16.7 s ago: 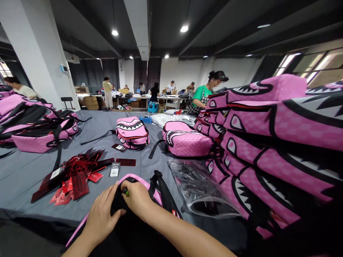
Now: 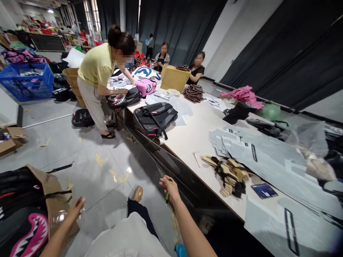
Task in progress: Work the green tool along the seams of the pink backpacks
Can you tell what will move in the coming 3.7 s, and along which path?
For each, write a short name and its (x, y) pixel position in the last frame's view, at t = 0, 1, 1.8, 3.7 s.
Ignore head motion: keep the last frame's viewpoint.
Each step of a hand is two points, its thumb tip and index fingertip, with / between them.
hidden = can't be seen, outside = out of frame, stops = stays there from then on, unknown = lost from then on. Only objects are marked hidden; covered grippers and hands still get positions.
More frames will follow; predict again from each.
small green hand tool: (168, 190) (168, 121) (150, 110) (159, 117)
right hand: (163, 175)/(164, 175) (165, 118)/(166, 120) (149, 110)/(150, 110) (155, 115)/(156, 116)

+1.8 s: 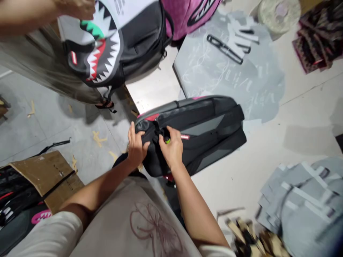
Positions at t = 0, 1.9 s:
small green hand tool: (167, 139) (182, 174)
left hand: (151, 147)/(146, 140) (144, 148)/(146, 137)
right hand: (164, 140)/(167, 132) (173, 169)/(176, 154)

